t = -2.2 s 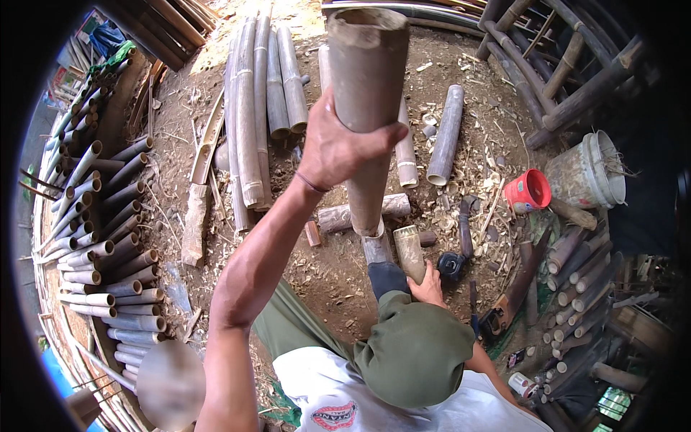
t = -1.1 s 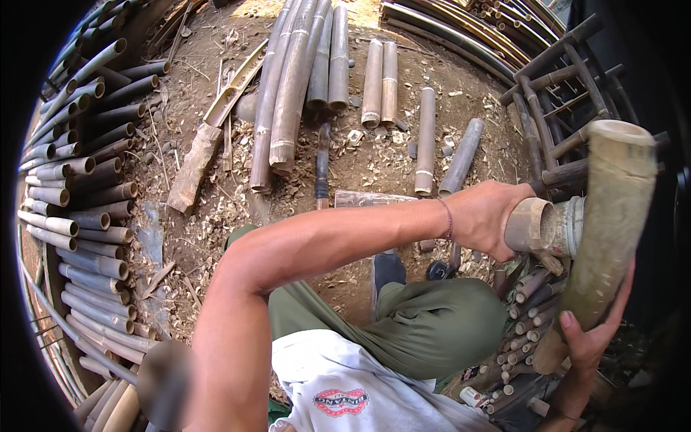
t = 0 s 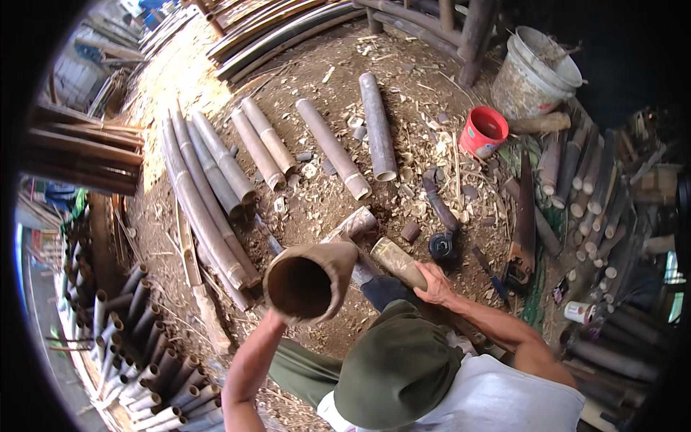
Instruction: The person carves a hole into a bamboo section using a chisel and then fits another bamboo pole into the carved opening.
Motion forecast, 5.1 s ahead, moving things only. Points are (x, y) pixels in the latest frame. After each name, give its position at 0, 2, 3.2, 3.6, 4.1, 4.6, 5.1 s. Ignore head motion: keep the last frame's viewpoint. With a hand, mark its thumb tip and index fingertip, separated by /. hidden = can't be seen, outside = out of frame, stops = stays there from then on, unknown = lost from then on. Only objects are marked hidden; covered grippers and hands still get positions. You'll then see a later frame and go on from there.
tan bamboo pole: (318, 275) (320, 183) stops
green bamboo mallet: (406, 268) (353, 234) stops
curved carving knife with wooden handle: (437, 201) (353, 295) (408, 288) (356, 296) (411, 256) (405, 257) (390, 290)
left hand: (325, 273)/(331, 245) (328, 311)/(330, 297) (410, 304)/(392, 292) (331, 311)/(332, 302) (415, 279)/(396, 260) (379, 250)/(393, 246) (371, 271)/(377, 292)
right hand: (417, 293)/(420, 256) (356, 279)/(348, 289) (386, 273)/(389, 279) (357, 276)/(350, 286) (380, 269)/(377, 252) (396, 242)/(391, 241) (377, 289)/(378, 283)

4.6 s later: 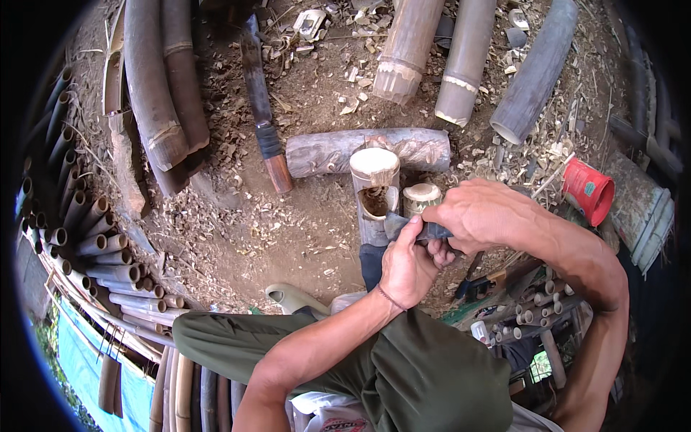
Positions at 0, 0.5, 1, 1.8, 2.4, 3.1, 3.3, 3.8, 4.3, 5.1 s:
curved carving knife with wooden handle: (429, 229) (383, 251) (420, 241) (422, 243) (421, 241) (374, 247) (372, 241) (409, 208) (398, 214) (472, 218)
left hand: (413, 216)/(436, 230) (379, 227)/(368, 253) (412, 219)/(434, 223) (407, 223)/(427, 238) (408, 220)/(432, 229) (372, 222)/(361, 247) (375, 215)/(360, 233) (404, 198)/(421, 224) (388, 230)/(413, 224) (325, 203)/(319, 178)
right hand: (449, 239)/(441, 225) (374, 263)/(378, 246) (435, 261)/(435, 233) (438, 257)/(433, 243) (440, 252)/(436, 236) (366, 265)/(370, 243) (365, 259)/(371, 233) (425, 224)/(423, 204) (407, 220)/(421, 211) (467, 221)/(479, 199)

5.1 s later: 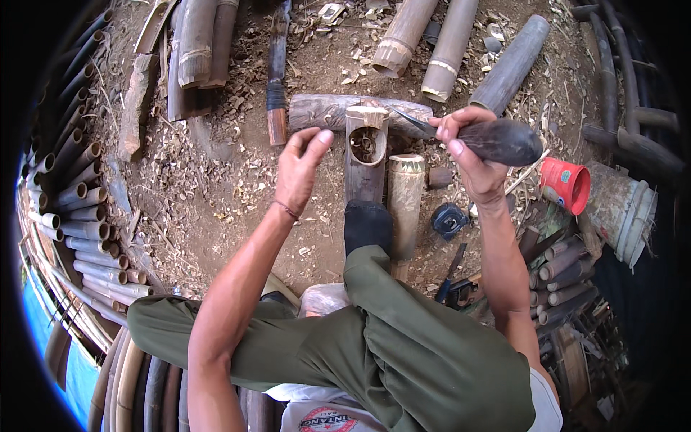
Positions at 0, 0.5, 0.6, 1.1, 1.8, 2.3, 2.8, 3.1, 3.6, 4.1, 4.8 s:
tan bamboo pole: (409, 24) (409, 24) (409, 24) (409, 24) (409, 24) (409, 24) (409, 24) (409, 24) (409, 24) (409, 24) (417, 60)
curved carving knife with wooden handle: (459, 135) (437, 141) (439, 143) (457, 136) (400, 221) (414, 215) (386, 220) (384, 207) (422, 109) (452, 132) (497, 172)
left hand: (324, 134)/(318, 131) (389, 174)/(360, 150) (389, 173)/(360, 150) (388, 173)/(366, 149) (389, 172)/(371, 151) (379, 172)/(366, 151) (371, 172)/(367, 160) (375, 166)/(367, 162) (380, 147)/(369, 156) (353, 189)/(339, 177) (373, 122)/(372, 146)
right hand: (455, 139)/(462, 115) (413, 136)/(422, 132) (417, 137)/(427, 131) (458, 112)/(458, 118) (387, 245)/(383, 229) (394, 233)/(392, 220) (378, 243)/(370, 231) (378, 228)/(372, 219) (398, 102)/(408, 97) (430, 124)/(437, 119) (427, 126)/(392, 107)

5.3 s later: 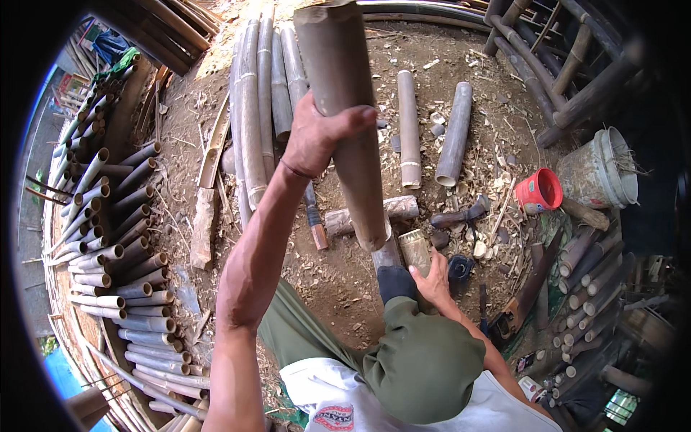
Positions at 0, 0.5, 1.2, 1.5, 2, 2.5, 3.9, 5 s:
tan bamboo pole: (351, 135) (406, 183) (460, 225) (457, 227) (455, 234) (344, 240) (364, 130) (378, 124)
green bamboo mallet: (417, 259) (450, 257) (642, 320) (650, 283) (627, 308) (439, 273) (429, 285) (429, 285)
blue-handled chisel: (483, 311) (483, 311) (483, 311) (483, 311) (483, 311) (483, 311) (484, 311) (473, 215)
left hand: (372, 111)/(366, 101) (425, 223)/(404, 144) (463, 276)/(476, 185) (463, 275)/(480, 195) (456, 278)/(479, 195) (362, 239)/(368, 204) (368, 137)/(344, 118) (461, 225)/(477, 201)
right hand: (406, 274)/(430, 248) (447, 285)/(460, 256) (541, 387)/(645, 266) (556, 416)/(671, 269) (536, 388)/(610, 274) (430, 300)/(454, 262) (470, 327)/(479, 324) (495, 224)/(492, 211)

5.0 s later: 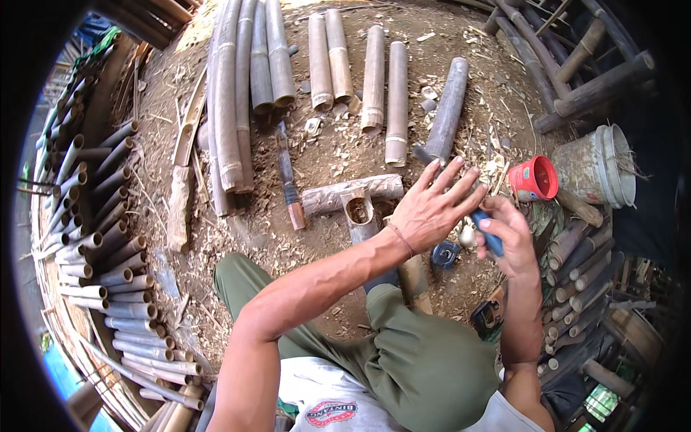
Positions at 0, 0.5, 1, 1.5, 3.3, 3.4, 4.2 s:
green bamboo mallet: (413, 279) (411, 250) (452, 155) (314, 184) (370, 206) (369, 204) (384, 188)
blue-handled chisel: (470, 207) (308, 212) (321, 212) (331, 207) hidden hidden hidden
left hand: (453, 213)/(473, 188) (306, 192)/(304, 190) (313, 198)/(314, 195) (344, 194)/(343, 191) (369, 211)/(363, 190) (373, 210)/(365, 186) (365, 195)/(362, 193)
right hand: (492, 215)/(488, 200) (407, 283)/(431, 251) (464, 232)/(479, 132) (373, 175)/(289, 167) (411, 216)/(361, 184) (415, 215)/(366, 181) (417, 215)/(391, 156)

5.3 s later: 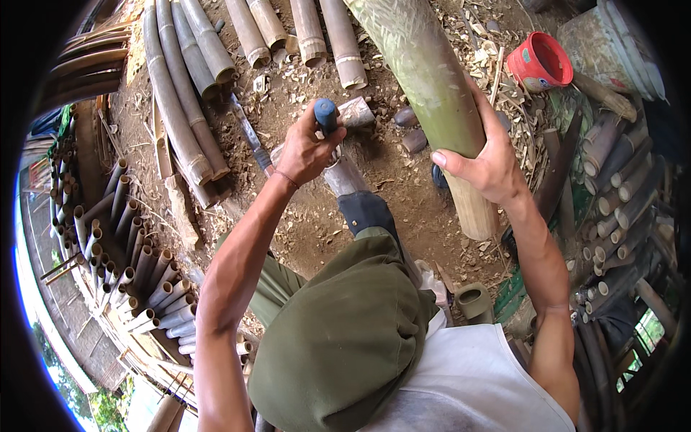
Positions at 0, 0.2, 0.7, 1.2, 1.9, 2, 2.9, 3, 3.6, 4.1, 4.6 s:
green bamboo mallet: (434, 86) (439, 88) (368, 110) (313, 87) (354, 72) (394, 64) (366, 94) (357, 127) (307, 144) (344, 64) (309, 145)
blue-handled chisel: (326, 121) (342, 107) (324, 125) (323, 137) (321, 155) (319, 121) (319, 130) (309, 146) (314, 134) (319, 124) hidden
left hand: (343, 131)/(334, 114) (350, 119)/(345, 99) (333, 132)/(335, 109) (309, 155)/(313, 144) (334, 162)/(332, 139) (342, 136)/(329, 112) (332, 141)/(333, 123) (326, 147)/(328, 128) (286, 165)/(287, 157) (330, 125)/(334, 109) (298, 165)/(300, 153)
right hand: (438, 157)/(455, 75) (440, 153)/(457, 72) (402, 170)/(401, 81) (368, 170)/(372, 59) (378, 147)/(389, 32) (399, 132)/(417, 30) (393, 184)/(406, 82) (396, 182)/(379, 98) (327, 172)/(260, 127) (376, 136)/(385, 31) (354, 184)/(301, 111)

